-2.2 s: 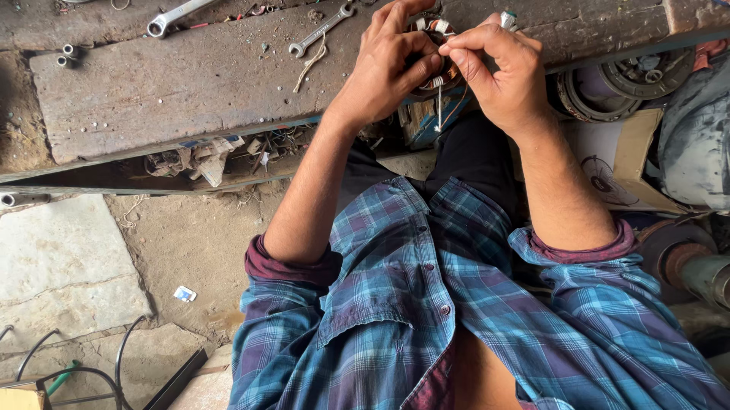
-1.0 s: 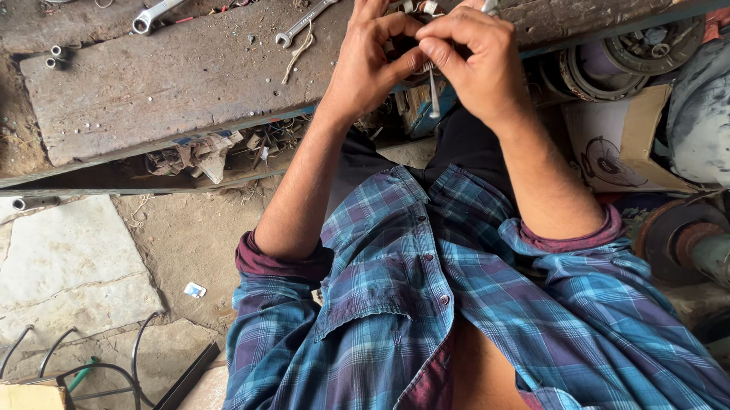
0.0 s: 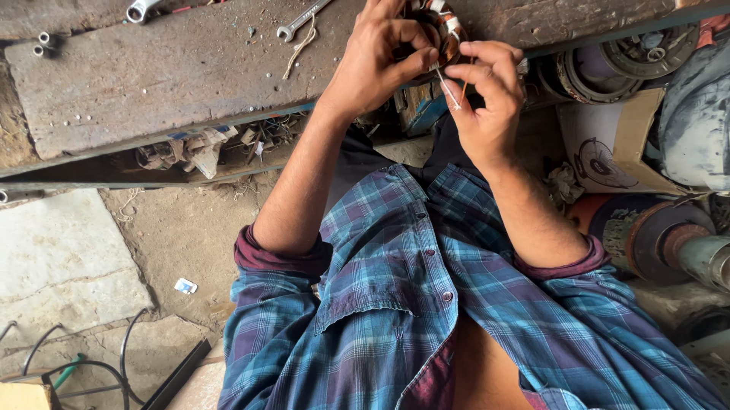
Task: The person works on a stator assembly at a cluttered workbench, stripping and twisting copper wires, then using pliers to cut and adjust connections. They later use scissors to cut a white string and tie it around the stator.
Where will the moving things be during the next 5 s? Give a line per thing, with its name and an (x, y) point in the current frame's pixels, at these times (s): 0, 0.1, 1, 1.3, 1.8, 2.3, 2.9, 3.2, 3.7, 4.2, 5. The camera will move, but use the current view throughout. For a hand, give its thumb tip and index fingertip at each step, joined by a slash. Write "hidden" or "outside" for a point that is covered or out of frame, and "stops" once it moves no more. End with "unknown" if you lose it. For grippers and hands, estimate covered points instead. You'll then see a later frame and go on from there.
thin copper wire lead: (461, 97) (460, 96) (446, 50) (440, 54) (439, 70) (434, 65) (447, 78) (473, 81) (476, 139) (451, 79) (450, 32)
left hand: (433, 60)/(423, 51) (432, 60)/(424, 54) (432, 48)/(437, 26) (427, 46)/(422, 47) (431, 49)/(420, 48) (430, 63)/(420, 52) (418, 63)/(428, 46) (423, 61)/(427, 46) (437, 56)/(420, 49) (432, 78)/(437, 43) (436, 58)/(424, 47)
right hand: (440, 82)/(449, 71) (441, 82)/(449, 76) (487, 139)/(489, 135) (488, 146)/(491, 144) (487, 148)/(491, 147) (465, 111)/(477, 87) (452, 90)/(445, 106) (492, 95)/(484, 110) (504, 60)/(492, 90) (503, 68)/(490, 103) (482, 16)/(460, 15)

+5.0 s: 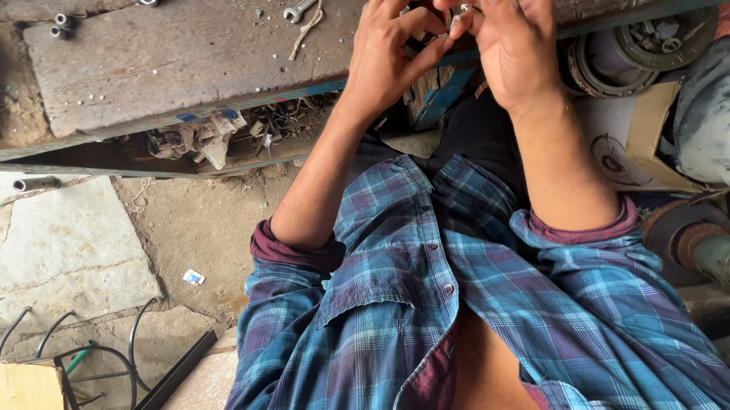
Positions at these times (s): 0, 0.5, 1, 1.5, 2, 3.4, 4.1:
ring stator with copper coils: (443, 22) (438, 22) (440, 14) (448, 17) (443, 19) (436, 2) (414, 6)
thin copper wire lead: (463, 14) (444, 22) (454, 19) (463, 16) hidden outside outside
left hand: (447, 42)/(435, 30) (449, 38)/(436, 25) (443, 24)/(433, 26) (439, 15)/(427, 17) (438, 11)/(426, 14) (430, 10)/(422, 10) (438, 4)/outside
right hand: outside outside outside (500, 3)/outside (459, 3)/(462, 16) (439, 23)/(446, 12) (431, 17)/(443, 12)

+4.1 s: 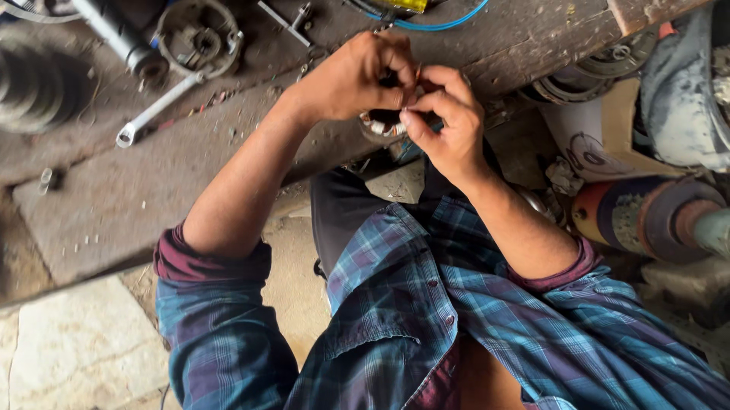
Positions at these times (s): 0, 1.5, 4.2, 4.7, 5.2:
ring stator with copper coils: (390, 112) (396, 56) (382, 72) (381, 73) (376, 82)
left hand: (411, 107)/(406, 96) (395, 22)/(392, 9) (389, 30)/(379, 23) (382, 31)/(373, 18) (381, 32)/(367, 28)
right hand: (406, 114)/(417, 106) outside outside outside (498, 41)/(503, 4)

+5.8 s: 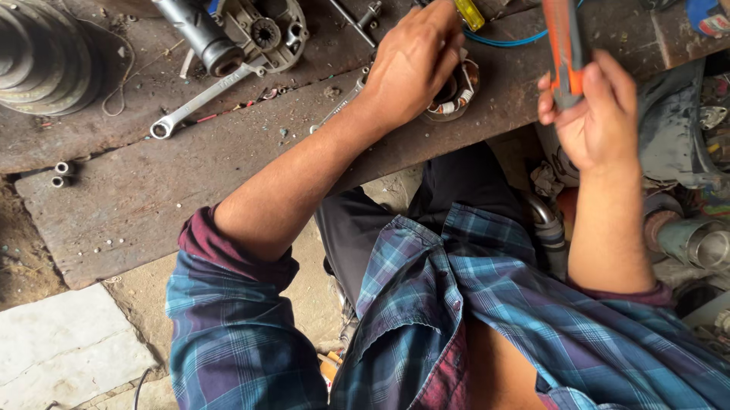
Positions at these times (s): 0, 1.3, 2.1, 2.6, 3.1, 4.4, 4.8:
ring stator with copper coils: (447, 88) (444, 104) (441, 98) (440, 96) (441, 93) (444, 88) (444, 80)
thin copper wire lead: hidden (531, 58) (524, 47) (522, 47) (522, 44) (523, 32) (525, 18)
orange and grey utility knife: (563, 48) (506, 131) (531, 114) (520, 101) (524, 92) (521, 81) (536, 73)
left hand: (458, 40)/(450, 30) (468, 62)/(455, 59) (460, 54)/(452, 50) (463, 51)/(453, 48) (464, 45)/(452, 46) (456, 39)/(449, 36) (452, 26)/(443, 32)
right hand: (588, 70)/(567, 64) (528, 157)/(525, 152) (523, 135)/(539, 105) (527, 123)/(536, 94) (531, 114)/(538, 83) (533, 104)/(542, 76) (548, 99)/(569, 69)

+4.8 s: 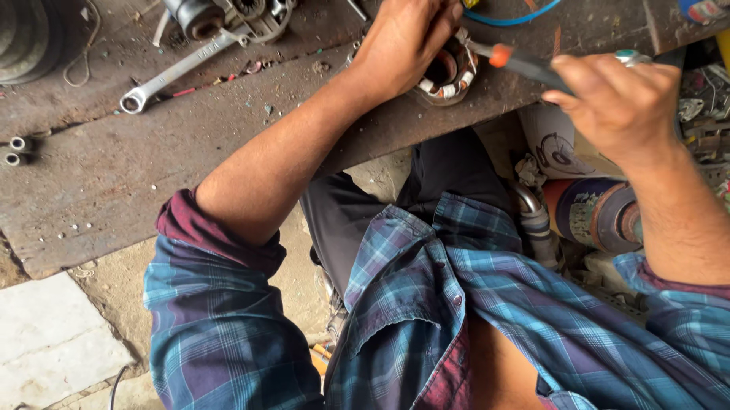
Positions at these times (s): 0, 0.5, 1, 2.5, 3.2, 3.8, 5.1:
ring stator with copper coils: (443, 71) (450, 78) (453, 79) (455, 87) stops
thin copper wire lead: (532, 7) outside (520, 19) outside outside outside outside
orange and grey utility knife: (532, 68) (515, 1) outside outside stops
left hand: (457, 12)/(447, 18) (455, 19)/(450, 9) (457, 13)/(449, 3) outside outside outside outside

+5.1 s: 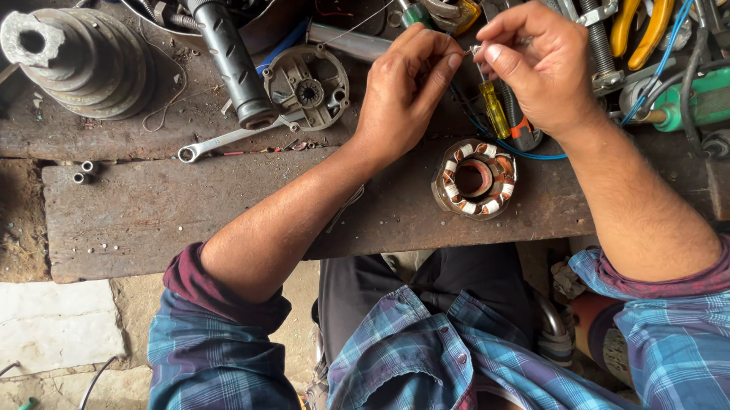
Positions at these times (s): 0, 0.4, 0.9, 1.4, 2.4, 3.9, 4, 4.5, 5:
left hand: (457, 58)/(453, 56) (460, 66)/(456, 61) (462, 67)/(458, 63) (467, 84)/(467, 68) (461, 77)/(453, 77) (472, 209)/(506, 135) (484, 163)/(481, 109) (448, 78)/(445, 71) (452, 103)/(443, 88)
right hand: (486, 49)/(486, 40) (477, 54)/(488, 58) (481, 60)/(487, 58) (487, 62)/(487, 60) (525, 21)/(518, 36) unknown

